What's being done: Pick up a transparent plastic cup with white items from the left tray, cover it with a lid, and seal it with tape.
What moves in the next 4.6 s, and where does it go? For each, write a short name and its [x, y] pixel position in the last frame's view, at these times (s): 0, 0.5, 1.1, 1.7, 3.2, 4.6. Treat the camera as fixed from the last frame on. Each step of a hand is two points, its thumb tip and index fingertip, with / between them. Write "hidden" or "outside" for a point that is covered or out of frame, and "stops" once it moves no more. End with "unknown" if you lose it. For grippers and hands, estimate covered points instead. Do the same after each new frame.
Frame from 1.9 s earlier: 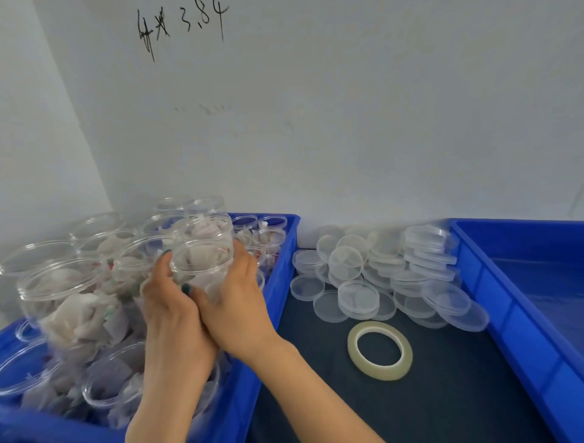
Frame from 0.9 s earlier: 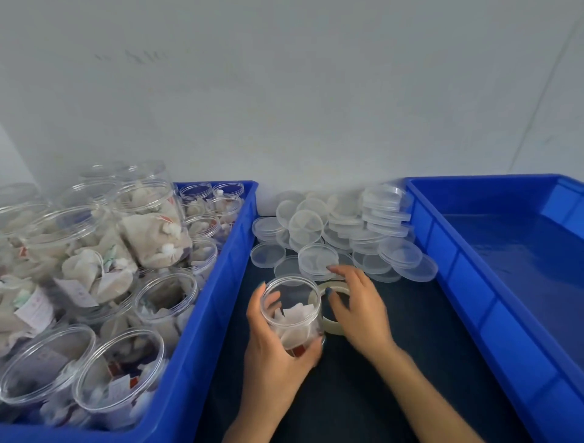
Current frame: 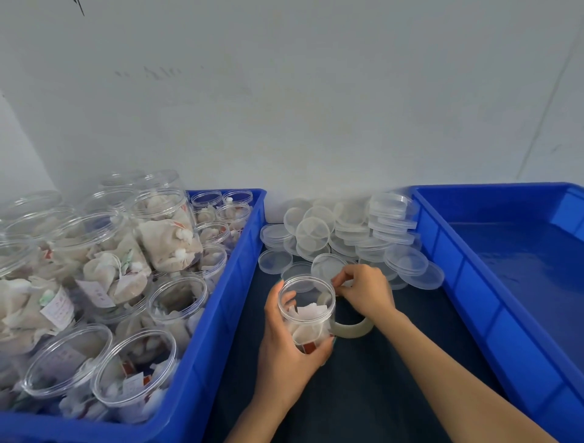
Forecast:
clear plastic cup with white packets: [308, 315] [307, 315] [311, 319] [315, 322] [321, 336] [304, 324]
translucent round plastic lid: [328, 269] [332, 270] [343, 244] [311, 289] [311, 289] [300, 289]
left hand: [338, 342]/[287, 281] [338, 347]/[286, 281] [340, 341]/[292, 280] [330, 316]/[309, 263] [330, 302]/[325, 269] [325, 298]/[310, 269]
right hand: [337, 288]/[336, 289] [337, 295]/[338, 287] [354, 255]/[350, 254] [331, 286]/[319, 274] [303, 355]/[317, 290] [351, 336]/[354, 324]

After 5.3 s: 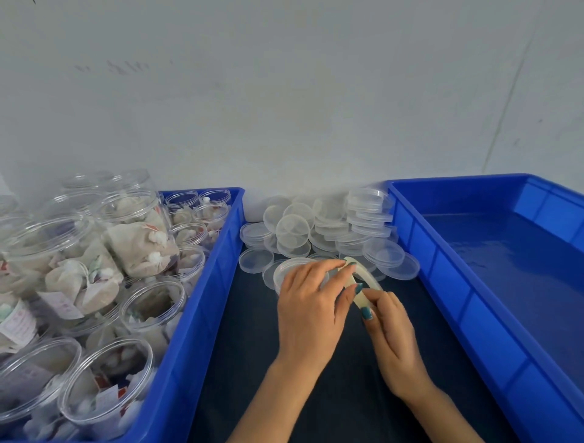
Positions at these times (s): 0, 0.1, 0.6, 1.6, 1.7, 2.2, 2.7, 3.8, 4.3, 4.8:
clear plastic cup with white packets: [290, 289] [290, 289] [290, 289] [290, 289] [290, 289] [290, 289] [290, 289] [312, 314] [316, 320] [311, 320]
translucent round plastic lid: [296, 273] [296, 273] [296, 273] [296, 273] [296, 273] [296, 273] [296, 273] [314, 280] [320, 284] [313, 287]
roll of clear yellowish tape: [361, 284] [362, 284] [366, 283] [377, 275] [374, 273] [362, 269] [361, 267] [368, 267] stops
left hand: [353, 282]/[351, 262] [348, 278]/[349, 265] [349, 298]/[339, 303] [265, 320]/[257, 327] [263, 314]/[257, 323] [275, 293]/[261, 286] [272, 275]/[274, 263] [341, 305]/[321, 249] [357, 312]/[325, 253] [324, 316]/[318, 250]
right hand: [367, 306]/[352, 296] [369, 308]/[352, 299] [367, 306]/[353, 297] [350, 296]/[373, 305] [345, 292]/[370, 302] [342, 285]/[358, 290] [341, 284]/[356, 286] [357, 291]/[361, 297] [352, 306]/[357, 302] [353, 296]/[365, 300]

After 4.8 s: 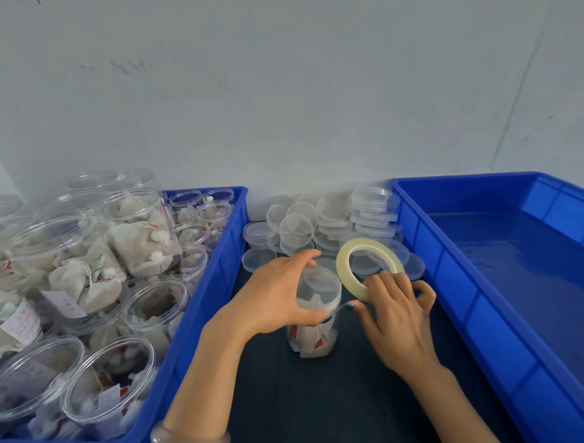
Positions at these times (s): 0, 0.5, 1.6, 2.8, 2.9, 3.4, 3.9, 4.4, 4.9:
clear plastic cup with white packets: [313, 322] [318, 326] [317, 331] [315, 330] [315, 330] [320, 338] [330, 333] [333, 326] hidden
translucent round plastic lid: [316, 288] [321, 283] [324, 291] [326, 289] [327, 289] [337, 298] [338, 292] [333, 298] hidden
roll of clear yellowish tape: [370, 271] [367, 273] [366, 278] [371, 267] [372, 266] [388, 260] [381, 303] [374, 310] [374, 310]
left hand: [326, 317]/[321, 249] [362, 317]/[327, 252] [359, 304]/[329, 268] [350, 300]/[333, 271] [350, 300]/[333, 271] [360, 312]/[343, 281] [364, 303]/[345, 276] [336, 269]/[338, 265] unknown
right hand: [356, 297]/[369, 301] [354, 301]/[365, 300] [366, 302]/[357, 300] [364, 284]/[364, 291] [365, 286]/[364, 291] [380, 278]/[377, 275] [370, 314]/[360, 300] [301, 347]/[343, 273] unknown

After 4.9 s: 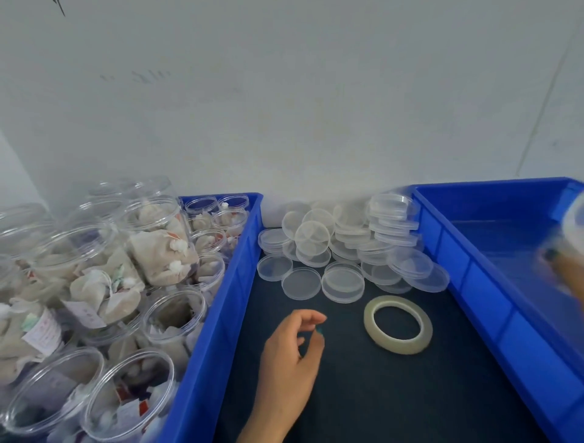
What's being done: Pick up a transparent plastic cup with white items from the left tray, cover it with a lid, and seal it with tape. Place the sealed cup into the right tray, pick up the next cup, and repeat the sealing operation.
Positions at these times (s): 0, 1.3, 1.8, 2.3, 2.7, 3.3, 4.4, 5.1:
clear plastic cup with white packets: [160, 243] hidden [193, 218] [301, 286] [321, 320] [334, 313] [337, 325] [328, 313]
translucent round plastic lid: [343, 279] [343, 279] [343, 279] [343, 279] [345, 279] [386, 252] [337, 297] [312, 291]

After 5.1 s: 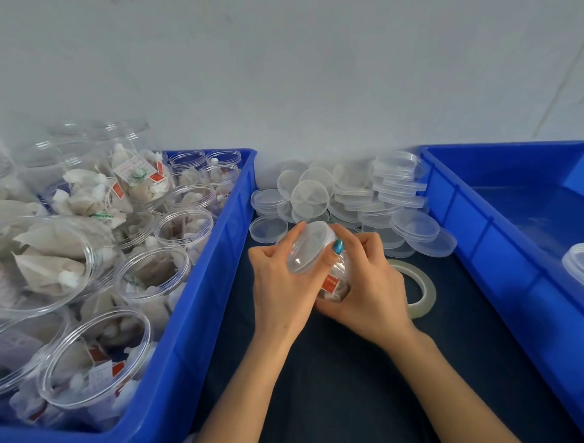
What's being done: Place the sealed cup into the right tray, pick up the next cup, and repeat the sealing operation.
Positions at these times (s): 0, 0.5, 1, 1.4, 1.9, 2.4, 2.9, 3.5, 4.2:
roll of clear yellowish tape: [405, 289] [405, 289] [405, 289] [405, 289] [405, 289] [400, 286] [401, 241] [422, 255] [418, 263]
clear plastic cup with white packets: [328, 272] [336, 270] [331, 300] [321, 278] [324, 299] [350, 290] stops
translucent round plastic lid: [311, 247] [321, 248] [312, 248] [309, 253] [313, 257] [353, 256] [348, 248] stops
left hand: [340, 253]/[304, 216] [339, 255]/[336, 221] [331, 247]/[329, 225] [341, 264]/[317, 217] [338, 269]/[318, 223] [381, 283]/[362, 242] [389, 269]/[386, 233] [392, 273]/[388, 272] [364, 282]/[358, 285]
right hand: [308, 301]/[326, 226] [316, 298]/[332, 231] [326, 300]/[312, 262] [300, 316]/[317, 243] [308, 317]/[308, 257] [398, 311]/[399, 300] [406, 273]/[395, 247] [399, 285]/[405, 261] [388, 287]/[392, 266]

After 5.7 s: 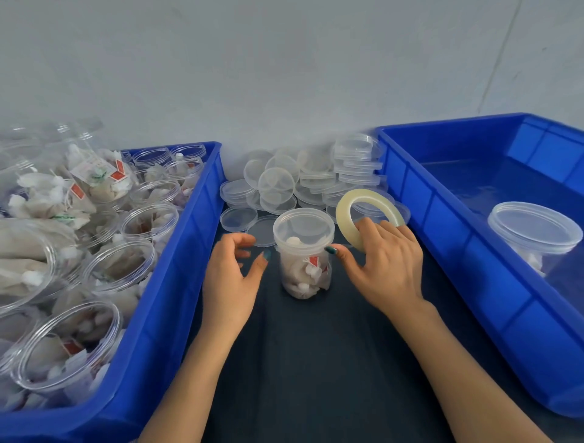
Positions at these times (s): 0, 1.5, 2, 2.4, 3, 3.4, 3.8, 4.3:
roll of clear yellowish tape: [370, 221] [364, 231] [355, 232] [357, 231] [361, 224] [353, 219] [353, 218] [352, 206]
clear plastic cup with white packets: [305, 260] [307, 266] [306, 270] [299, 273] [302, 277] [300, 284] [300, 280] [299, 278]
translucent round plastic lid: [304, 229] [308, 232] [308, 236] [302, 239] [305, 241] [305, 248] [308, 242] [304, 236]
left hand: [266, 252]/[256, 242] [339, 252]/[323, 200] [346, 257]/[305, 205] [321, 269]/[311, 194] [340, 263]/[319, 208] [325, 276]/[321, 190] [333, 257]/[312, 220] [333, 256]/[313, 223]
right hand: [335, 236]/[362, 241] [348, 245]/[353, 245] [344, 251]/[354, 250] [346, 246]/[356, 256] [352, 249]/[356, 253] [331, 248]/[343, 247] [347, 233]/[344, 248] [342, 212]/[347, 231]

